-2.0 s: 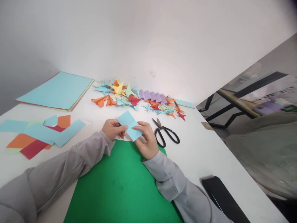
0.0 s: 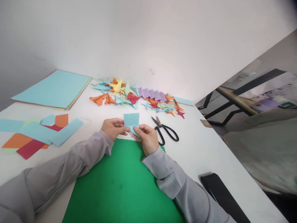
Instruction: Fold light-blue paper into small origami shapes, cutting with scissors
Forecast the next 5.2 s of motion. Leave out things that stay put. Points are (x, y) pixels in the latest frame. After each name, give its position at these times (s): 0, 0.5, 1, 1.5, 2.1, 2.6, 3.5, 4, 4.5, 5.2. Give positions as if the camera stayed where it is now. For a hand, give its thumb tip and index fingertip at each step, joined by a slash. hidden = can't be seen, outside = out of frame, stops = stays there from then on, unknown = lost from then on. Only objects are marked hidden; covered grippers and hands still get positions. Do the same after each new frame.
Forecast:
small light-blue folded paper: (132, 122) (132, 122) (132, 121) (132, 122) (132, 121) (130, 121) (129, 124) (127, 121) (126, 119) (126, 124)
left hand: (132, 129)/(128, 124) (133, 130)/(128, 124) (132, 130)/(126, 124) (133, 130)/(127, 124) (132, 130)/(129, 123) (136, 129)/(130, 132) (133, 129)/(129, 139) (133, 126)/(128, 135) (131, 124)/(127, 132) (134, 132)/(128, 139)
right hand: (134, 127)/(135, 129) (134, 127)/(135, 129) (134, 127)/(135, 129) (134, 127)/(135, 128) (135, 126)/(136, 128) (134, 128)/(135, 129) (130, 131)/(132, 136) (131, 128)/(137, 135) (135, 126)/(139, 135) (132, 130)/(132, 136)

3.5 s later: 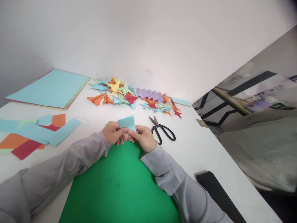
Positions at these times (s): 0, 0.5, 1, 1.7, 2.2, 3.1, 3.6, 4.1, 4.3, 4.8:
left hand: (131, 129)/(127, 139) (131, 126)/(126, 135) (129, 124)/(125, 132) (132, 132)/(126, 139) (131, 133)/(124, 136) (131, 128)/(118, 135) (131, 134)/(126, 137) (134, 132)/(123, 136) (134, 130)/(124, 133) (129, 126)/(117, 127)
right hand: (128, 131)/(130, 135) (129, 128)/(135, 134) (133, 126)/(136, 135) (130, 129)/(130, 136) (127, 135)/(130, 137) (135, 123)/(139, 133) (128, 131)/(129, 136) (127, 129)/(134, 135) (128, 128)/(138, 134) (132, 126)/(138, 133)

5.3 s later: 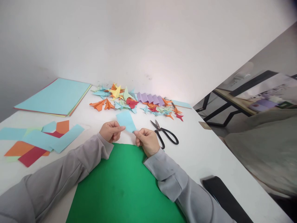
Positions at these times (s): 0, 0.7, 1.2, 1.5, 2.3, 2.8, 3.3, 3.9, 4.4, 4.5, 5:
small light-blue folded paper: (126, 121) (130, 129) (131, 130) (131, 127) (132, 128) (133, 128) (132, 129) (132, 129) stops
left hand: (127, 127)/(117, 130) (126, 128)/(128, 123) (129, 130)/(129, 125) (131, 135)/(131, 127) (133, 133)/(129, 128) (133, 134)/(129, 128) (133, 136)/(130, 127) (134, 136)/(130, 131) (135, 140)/(128, 139) (135, 140)/(128, 141) (133, 136)/(130, 139)
right hand: (134, 132)/(138, 138) (133, 136)/(139, 123) (129, 140)/(130, 134) (133, 135)/(132, 137) (132, 133)/(134, 133) (132, 132)/(134, 134) (132, 132)/(135, 135) (132, 133)/(133, 135) (131, 135)/(133, 136) (131, 135)/(133, 136) (130, 134)/(132, 140)

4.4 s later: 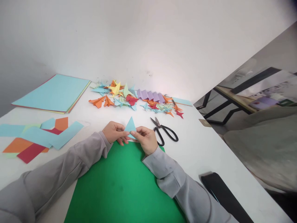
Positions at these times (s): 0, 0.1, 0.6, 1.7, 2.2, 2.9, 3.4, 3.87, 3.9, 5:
left hand: (134, 136)/(127, 136) (135, 137)/(128, 138) (133, 132)/(129, 136) (133, 133)/(130, 137) (132, 129)/(128, 134) (134, 134)/(129, 137) (134, 136)/(129, 139) (132, 132)/(119, 134) (132, 132)/(119, 134) (128, 126)/(119, 131)
right hand: (131, 132)/(133, 133) (131, 132)/(133, 133) (129, 131)/(132, 137) (129, 132)/(132, 138) (131, 130)/(136, 136) (131, 134)/(133, 138) (130, 134)/(134, 138) (129, 133)/(140, 138) (129, 133)/(140, 138) (136, 126)/(139, 135)

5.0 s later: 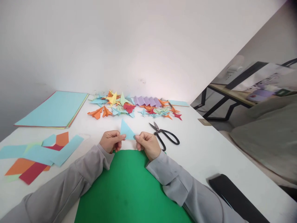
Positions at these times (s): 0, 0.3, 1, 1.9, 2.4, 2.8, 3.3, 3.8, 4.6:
small light-blue folded paper: (127, 131) (132, 138) (130, 148) (132, 147) (134, 153) (137, 148) (134, 140) (132, 135) (131, 137)
left hand: (127, 135)/(119, 141) (134, 145)/(127, 148) (133, 142)/(128, 146) (132, 140)/(129, 147) (136, 146)/(129, 153) (135, 146)/(131, 151) (133, 140)/(127, 148) (131, 138)/(126, 147) (130, 137)/(124, 145)
right hand: (135, 134)/(139, 143) (132, 138)/(134, 143) (128, 145)/(132, 150) (131, 140)/(135, 146) (134, 134)/(138, 142) (137, 131)/(140, 140) (131, 139)/(135, 145) (129, 144)/(130, 142) (136, 135)/(133, 140)

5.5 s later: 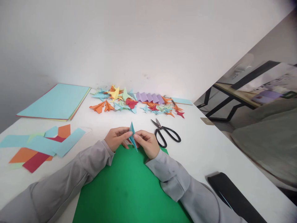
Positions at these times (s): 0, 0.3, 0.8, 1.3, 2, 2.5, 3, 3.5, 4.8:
left hand: (133, 133)/(134, 131) (133, 132)/(134, 132) (131, 131)/(133, 130) (134, 135)/(133, 130) (131, 135)/(133, 124) (127, 128)/(132, 124) (129, 131)/(133, 126) (128, 130)/(132, 123) (133, 135)/(134, 133)
right hand: (133, 135)/(132, 138) (133, 136)/(132, 138) (134, 134)/(134, 137) (134, 137)/(134, 131) (130, 142)/(129, 131) (126, 142)/(130, 132) (126, 143)/(131, 130) (127, 143)/(131, 131) (134, 136)/(133, 136)

